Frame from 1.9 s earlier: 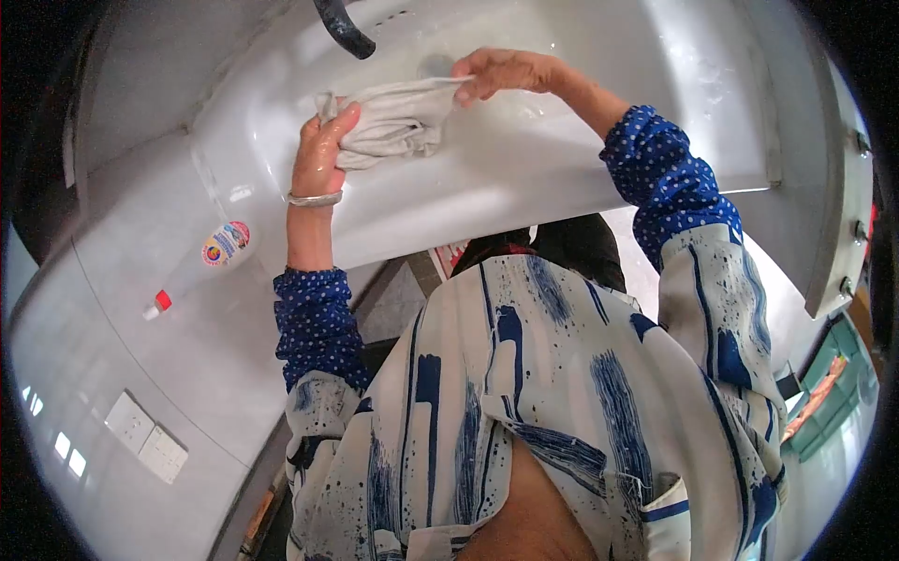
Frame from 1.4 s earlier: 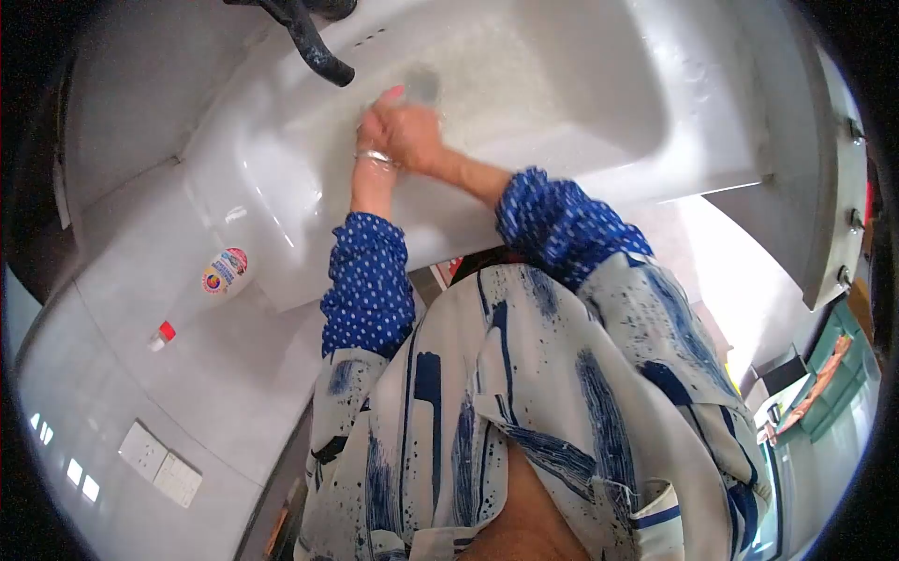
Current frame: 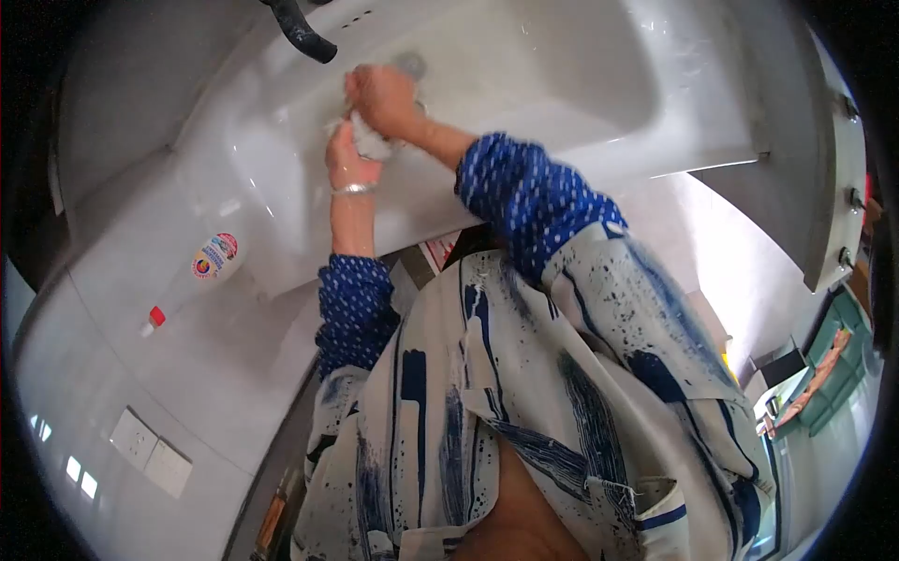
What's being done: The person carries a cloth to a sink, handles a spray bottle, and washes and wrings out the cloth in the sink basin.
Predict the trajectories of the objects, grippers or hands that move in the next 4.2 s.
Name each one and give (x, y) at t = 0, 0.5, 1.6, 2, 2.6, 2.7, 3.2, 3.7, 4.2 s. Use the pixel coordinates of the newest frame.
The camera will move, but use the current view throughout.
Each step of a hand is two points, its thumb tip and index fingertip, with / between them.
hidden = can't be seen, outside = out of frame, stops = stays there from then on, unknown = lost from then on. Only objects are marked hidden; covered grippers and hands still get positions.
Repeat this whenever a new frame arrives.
white cloth: (368, 137) (362, 105) (379, 97) (372, 93) (362, 88) (388, 93) (378, 94) (375, 116) (376, 117)
left hand: (338, 110)/(353, 94) (322, 99)/(325, 84) (347, 106)/(358, 93) (338, 127)/(347, 106) (331, 133)/(326, 124) (372, 135)/(376, 129) (342, 114)/(362, 95) (349, 114)/(361, 96) (347, 137)/(358, 121)
right hand: (340, 100)/(351, 106) outside/(401, 5) (326, 124)/(342, 123) (326, 118)/(344, 118) (385, 14)/(399, 1) (431, 7)/outside (336, 142)/(351, 137) (358, 82)/(369, 78) (335, 122)/(345, 116)

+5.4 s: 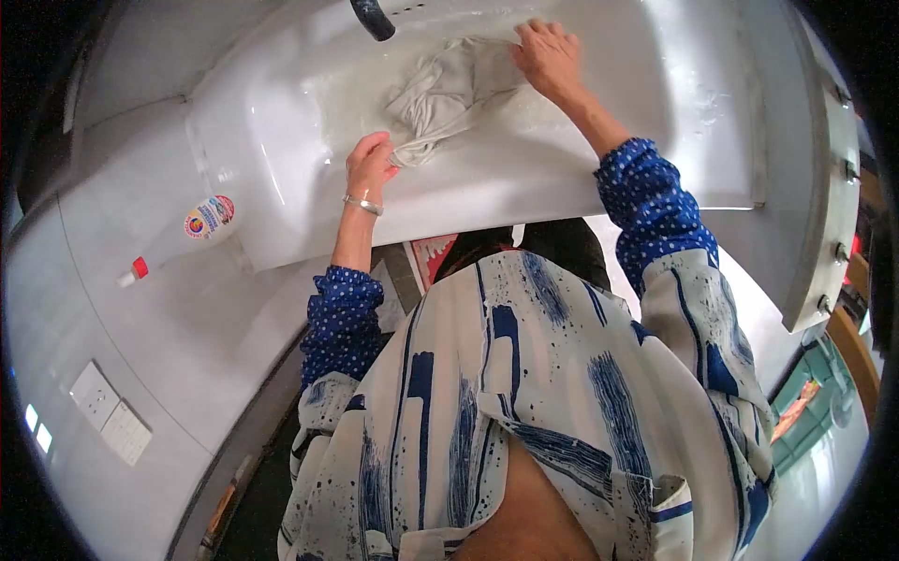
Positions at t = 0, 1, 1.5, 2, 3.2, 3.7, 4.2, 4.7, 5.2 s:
white cloth: (445, 95) (424, 113) (436, 97) (430, 102) (422, 111) (415, 102) (414, 108) (459, 123) (453, 120)
left hand: (391, 140)/(388, 135) (395, 80)/(412, 77) (379, 102)/(394, 89) (383, 101)/(397, 88) (401, 94)/(412, 88) (379, 124)/(389, 107) (401, 102)/(403, 89) (447, 137)/(442, 134) (421, 161)/(416, 149)
right hand: (513, 47)/(524, 36) (404, 67)/(410, 59) (391, 95)/(383, 72) (396, 85)/(399, 68) (415, 80)/(427, 81) (367, 136)/(377, 128) (427, 81)/(431, 76) (454, 87)/(461, 75) (472, 73)/(491, 51)

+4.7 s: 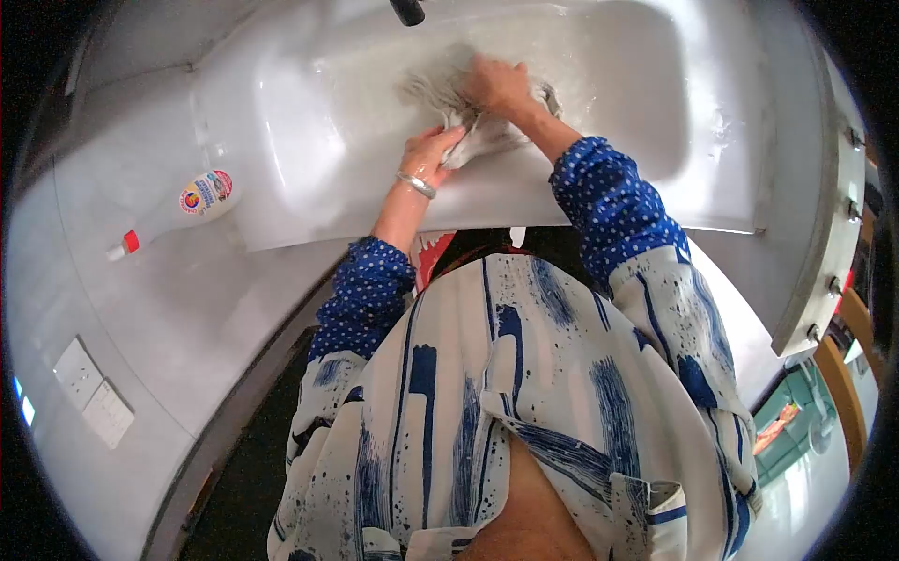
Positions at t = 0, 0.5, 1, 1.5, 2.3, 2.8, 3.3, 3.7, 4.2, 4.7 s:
white cloth: (475, 118) (470, 114) (506, 103) (506, 86) (463, 96) (480, 72) (434, 106) (444, 100) (468, 76) (443, 99)
left hand: (463, 131)/(457, 127) (432, 153)/(428, 140) (458, 156)/(471, 134) (452, 112)/(440, 94) (453, 82)/(464, 68) (412, 82)/(429, 65) (423, 89)/(438, 79) (429, 93)/(444, 78) (408, 92)/(431, 76) (427, 93)/(445, 76)
right hand: (473, 81)/(481, 70) (493, 69)/(515, 50) (515, 62)/(530, 49) (545, 29)/(546, 25) (454, 68)/(465, 73) (410, 71)/(433, 77) (418, 81)/(434, 79) (440, 54)/(446, 40) (412, 97)/(422, 77) (455, 49)/(461, 39)

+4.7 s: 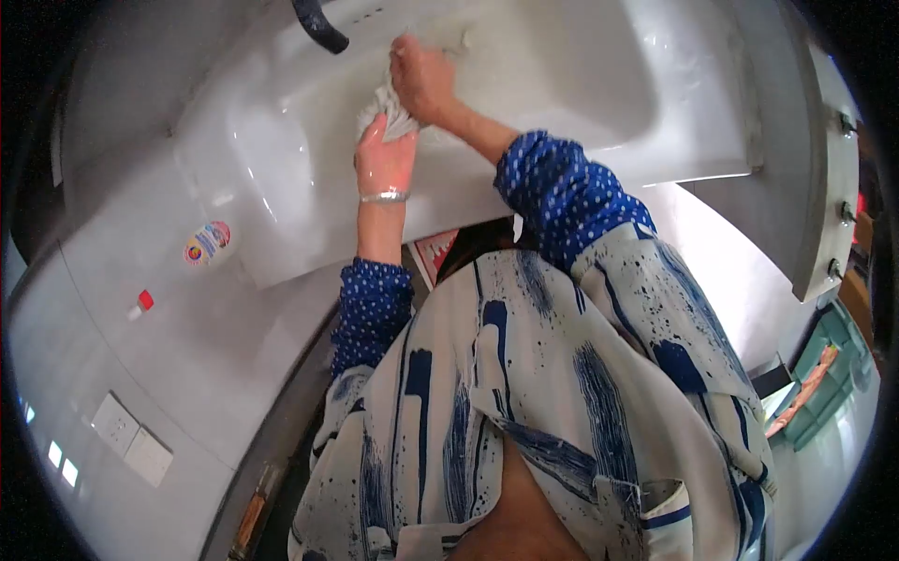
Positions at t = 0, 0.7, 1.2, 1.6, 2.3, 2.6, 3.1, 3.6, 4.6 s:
white cloth: (392, 112) (382, 98) (386, 118) (408, 73) (404, 80) (376, 124) (299, 151) (403, 110) (406, 102)
left hand: (372, 111)/(387, 90) (350, 106)/(368, 84) (371, 109)/(379, 86) (360, 113)/(366, 91) (357, 115)/(376, 89) (335, 140)/(350, 122) (202, 164)/(242, 156) (332, 170)/(340, 187) (360, 92)/(368, 95)
right hand: (391, 61)/(394, 50) (407, 65)/(405, 87) (370, 75)/(389, 83) (348, 123)/(364, 123) (346, 131)/(357, 131) (432, 42)/(457, 44) (410, 49)/(409, 59) (505, 62)/(512, 65) (425, 42)/(438, 40)

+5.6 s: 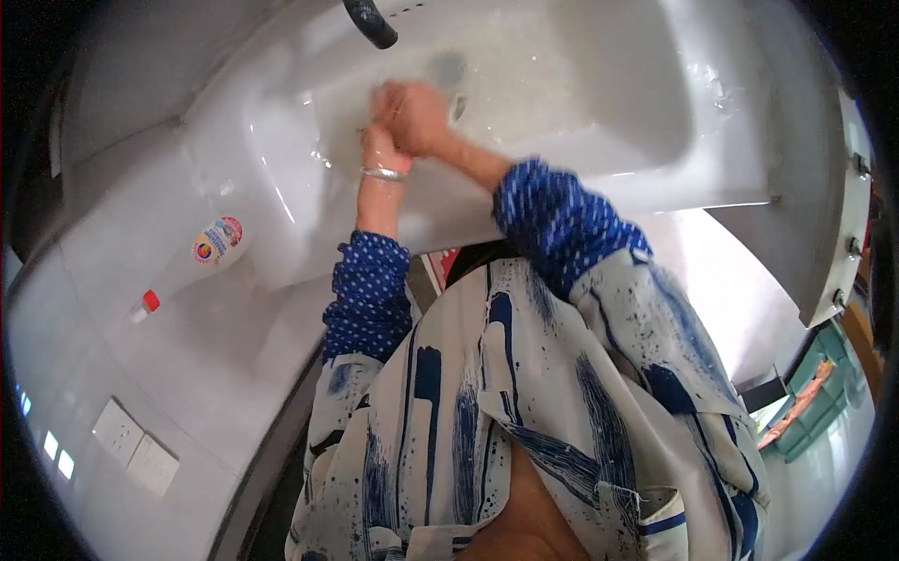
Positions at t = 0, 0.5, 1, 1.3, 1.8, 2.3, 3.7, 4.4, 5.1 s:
white cloth: (452, 109) (441, 117) (417, 111) (425, 117) (398, 118) (465, 82) (436, 97) (448, 93) (455, 96)
left hand: (383, 103)/(395, 91) (364, 108)/(383, 93) (351, 120)/(379, 113) (377, 106)/(402, 101) (356, 99)/(375, 87) (446, 141)/(447, 126) (389, 116)/(408, 102) (405, 115)/(417, 100) (392, 132)/(408, 128)
right hand: (375, 107)/(387, 112) (353, 105)/(375, 112) (452, 28)/(458, 30) (377, 145)/(385, 139) (390, 50)/(405, 51) (523, 11)/(537, 4) (448, 46)/(463, 51) (466, 35)/(478, 38) (481, 50)/(490, 50)

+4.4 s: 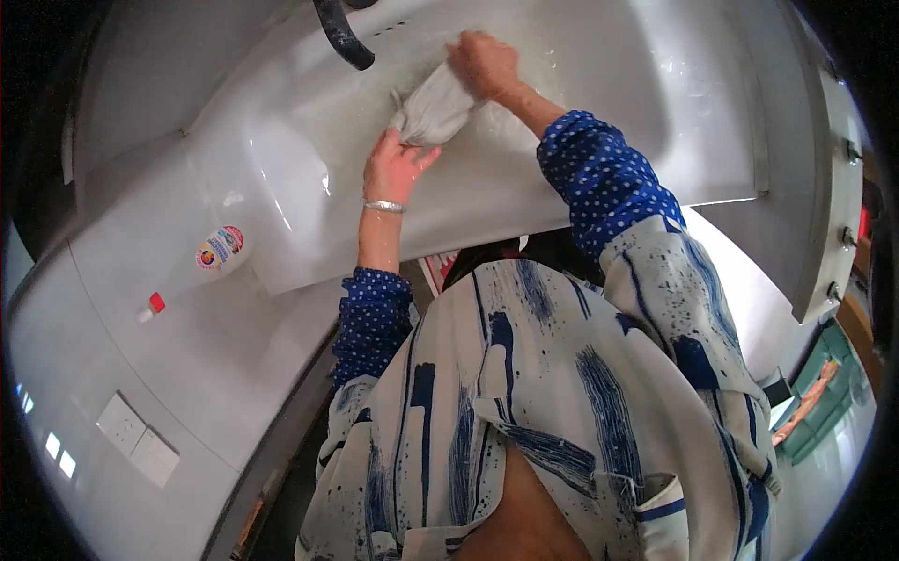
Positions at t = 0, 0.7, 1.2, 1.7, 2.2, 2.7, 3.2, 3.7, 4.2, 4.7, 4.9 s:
white cloth: (437, 105) (445, 107) (424, 134) (412, 133) (400, 132) (438, 107) (432, 63) (518, 23) (462, 105) (484, 109) (490, 105)
left hand: (395, 127)/(407, 113) (385, 144)/(401, 139) (395, 134)/(410, 122) (395, 128)/(408, 120) (373, 121)/(400, 113) (415, 149)/(391, 135) (382, 106)/(378, 99) (372, 125)/(368, 110) (408, 100)/(395, 87) (405, 89)/(417, 87) (413, 92)/(428, 90)
right hand: (453, 48)/(465, 51) (469, 62)/(478, 63) (424, 88)/(435, 85) (366, 149)/(376, 143) (351, 180)/(359, 179) (480, 59)/(491, 62) outside outside (498, 47)/(514, 34) (418, 103)/(428, 89) (405, 93)/(417, 92)

